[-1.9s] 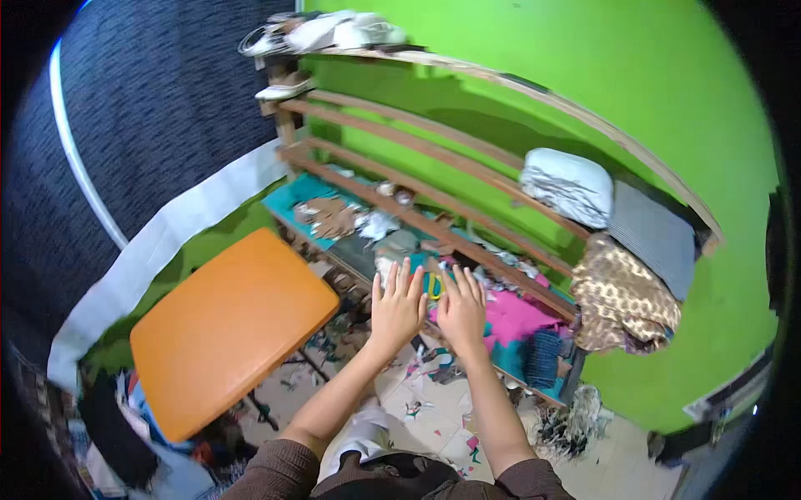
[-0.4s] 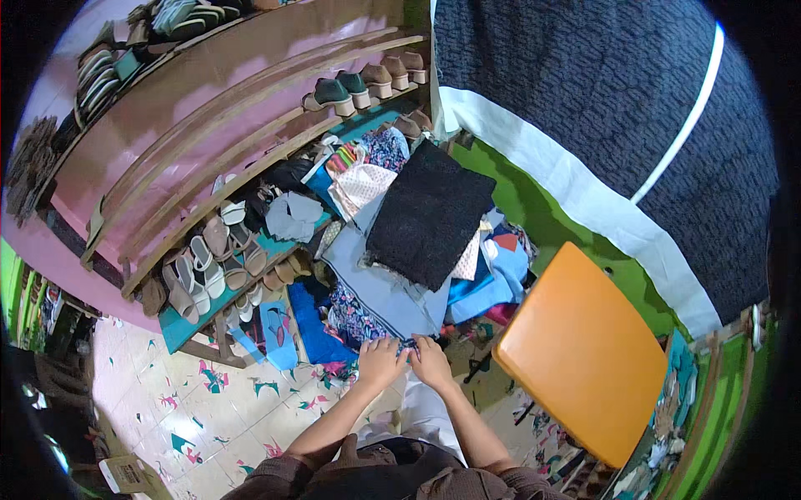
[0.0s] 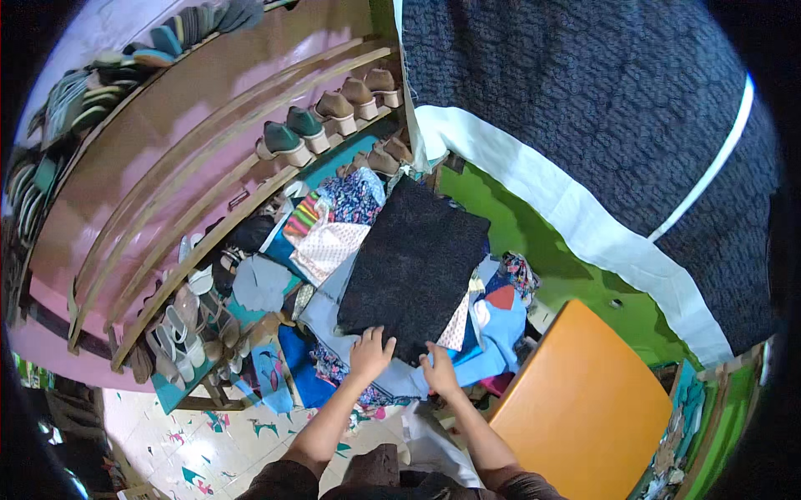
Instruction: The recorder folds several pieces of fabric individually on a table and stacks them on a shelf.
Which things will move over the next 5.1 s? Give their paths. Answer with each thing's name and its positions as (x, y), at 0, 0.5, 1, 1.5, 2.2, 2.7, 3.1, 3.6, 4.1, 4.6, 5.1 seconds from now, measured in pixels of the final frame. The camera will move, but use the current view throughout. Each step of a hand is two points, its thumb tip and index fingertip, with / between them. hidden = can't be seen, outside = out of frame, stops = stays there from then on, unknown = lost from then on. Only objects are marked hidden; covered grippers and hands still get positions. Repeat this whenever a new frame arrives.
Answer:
black lace fabric: (413, 269) (422, 262) (410, 235) (414, 266) (447, 268) (616, 408) (593, 458) (573, 430) (571, 403) (589, 408) (581, 396)
left hand: (393, 340)/(380, 327) (411, 318)/(400, 293) (386, 252)/(381, 235) (368, 275)/(353, 261) (425, 248)/(430, 244) (619, 363)/(630, 347) (570, 453)/(575, 426) (549, 406)/(527, 371) (561, 348)/(557, 346) (582, 354)/(577, 330) (563, 389)/(567, 363)
right hand: (422, 356)/(428, 343) (445, 299)/(451, 296) (396, 288)/(398, 282) (440, 308)/(454, 306) (484, 311)/(487, 309) (652, 431)/(664, 410) (593, 493)/(607, 482) (584, 471)/(590, 461) (592, 438)/(591, 435) (594, 442)/(608, 440) (575, 409)/(592, 396)

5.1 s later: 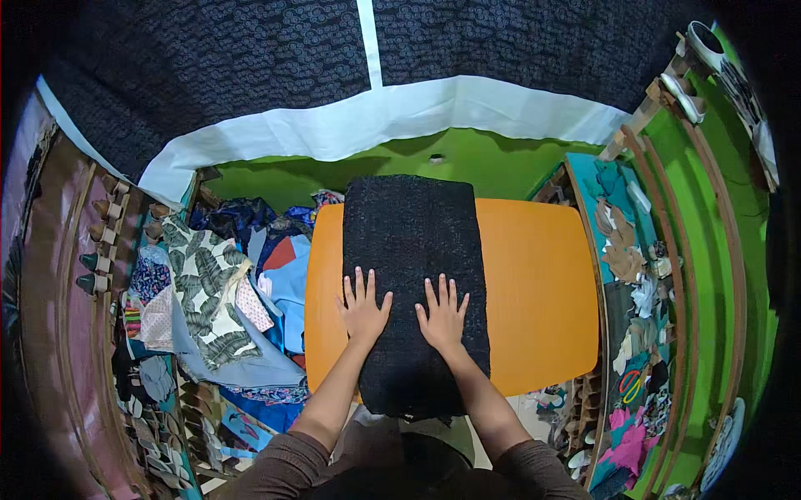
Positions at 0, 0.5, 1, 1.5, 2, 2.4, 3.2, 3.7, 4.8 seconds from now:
black lace fabric: (414, 290) (415, 293) (423, 257) (481, 139) (430, 287) (435, 337) (430, 323) (434, 327) (448, 273)
left hand: (389, 296)/(369, 271) (368, 275)/(335, 265) (364, 226)/(361, 213) (376, 199)/(377, 181) (355, 326)/(352, 303) (368, 358)/(388, 347) (382, 372)/(404, 358) (364, 369)/(394, 350) (381, 291)/(371, 290)
right hand: (419, 306)/(429, 281) (463, 277)/(480, 269) (491, 238)/(489, 229) (539, 216)/(550, 199) (533, 334)/(523, 314) (502, 348)/(486, 342) (491, 350)/(459, 363) (498, 368)/(463, 369) (498, 274)/(495, 270)

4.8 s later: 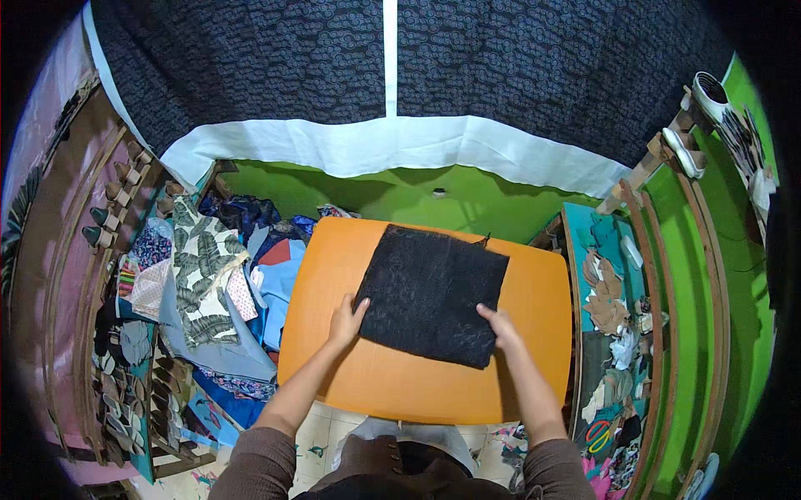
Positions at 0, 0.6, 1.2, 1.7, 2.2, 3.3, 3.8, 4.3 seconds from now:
black lace fabric: (432, 296) (428, 293) (430, 295) (434, 307) (453, 332) (562, 463) outside hidden
left hand: (366, 300)/(357, 299) (432, 287)/(431, 261) (428, 276)/(433, 240) (442, 280)/(440, 248) (428, 305)/(424, 302) (581, 412)/(571, 417) (688, 484)/(679, 485) unknown
right hand: (479, 304)/(478, 302) (441, 286)/(452, 262) (450, 282)/(466, 258) (454, 282)/(459, 254) (493, 351)/(514, 343) (566, 498)/(576, 484) unknown

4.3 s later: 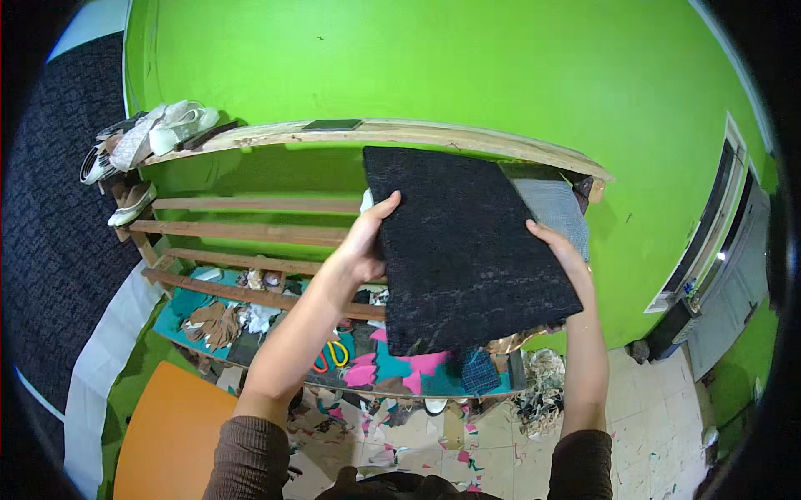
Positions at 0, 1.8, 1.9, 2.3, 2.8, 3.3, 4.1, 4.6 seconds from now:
black lace fabric: (466, 247) (538, 195) (538, 196) (537, 201) (527, 192) (522, 195) (522, 195) hidden
left hand: (403, 189)/(426, 206) (499, 228)/(525, 217) (496, 221)/(523, 210) (504, 251)/(523, 213) (487, 224)/(509, 198) (520, 250)/(522, 216) outside unknown
right hand: (531, 221)/(518, 225) (589, 224)/(580, 194) (589, 223)/(580, 193) (578, 234)/(561, 213) (565, 225)/(548, 205) (551, 254)/(559, 222) outside unknown

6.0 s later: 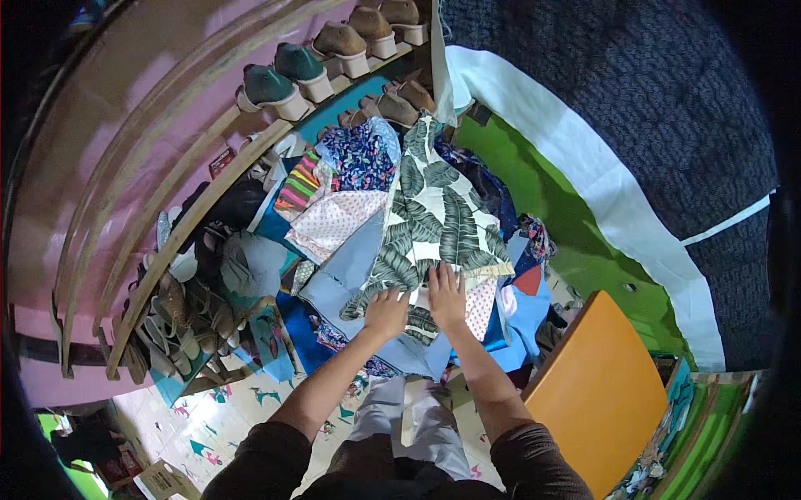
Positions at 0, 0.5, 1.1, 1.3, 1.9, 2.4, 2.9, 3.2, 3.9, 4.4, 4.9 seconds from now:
green leaf-print fabric: (432, 231) (434, 235) (441, 250) (451, 292) (502, 420) (522, 464) (562, 486) (586, 466) (630, 399) (625, 384) (610, 421)
left hand: (402, 313)/(406, 295) (410, 282)/(413, 256) (479, 266)/(497, 254) (518, 324)/(539, 318) (501, 404)/(522, 398) (472, 473)/(484, 476) (576, 482)/(581, 482) (616, 444)/(625, 441) (694, 316)/(698, 315) (685, 299)/(690, 296) (661, 380)/(665, 381)
right hand: (430, 293)/(432, 268) (447, 272)/(449, 265) (446, 338)/(506, 299) (514, 342)/(549, 312) (581, 470)/(589, 458) outside outside (645, 490)/(651, 484) (706, 401)/(709, 396) (701, 377)/(706, 370) (678, 431)/(683, 424)

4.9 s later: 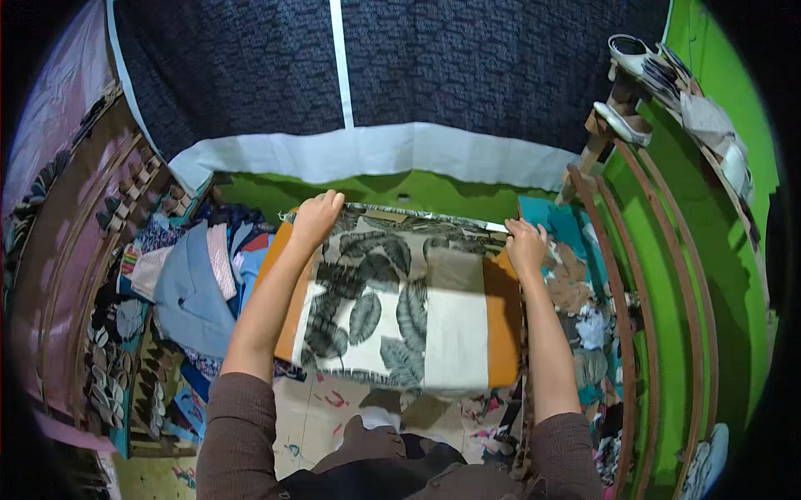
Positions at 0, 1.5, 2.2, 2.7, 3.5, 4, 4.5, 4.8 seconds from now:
green leaf-print fabric: (400, 294) (396, 327) (400, 281) (402, 291) (404, 317) (403, 324) (402, 327) (404, 332)
left hand: (332, 209)/(332, 205) (360, 277)/(356, 264) (362, 225)/(364, 215) (351, 239)/(356, 232) (356, 357)/(357, 337) (389, 322)/(392, 302) (358, 296)/(360, 280) (351, 302)/(358, 288)
right hand: (511, 236)/(506, 224) (442, 283)/(445, 274) (458, 232)/(455, 225) (473, 249)/(471, 236) (462, 358)/(461, 340) (402, 315)/(405, 296) (450, 301)/(448, 286) (468, 310)/(465, 297)

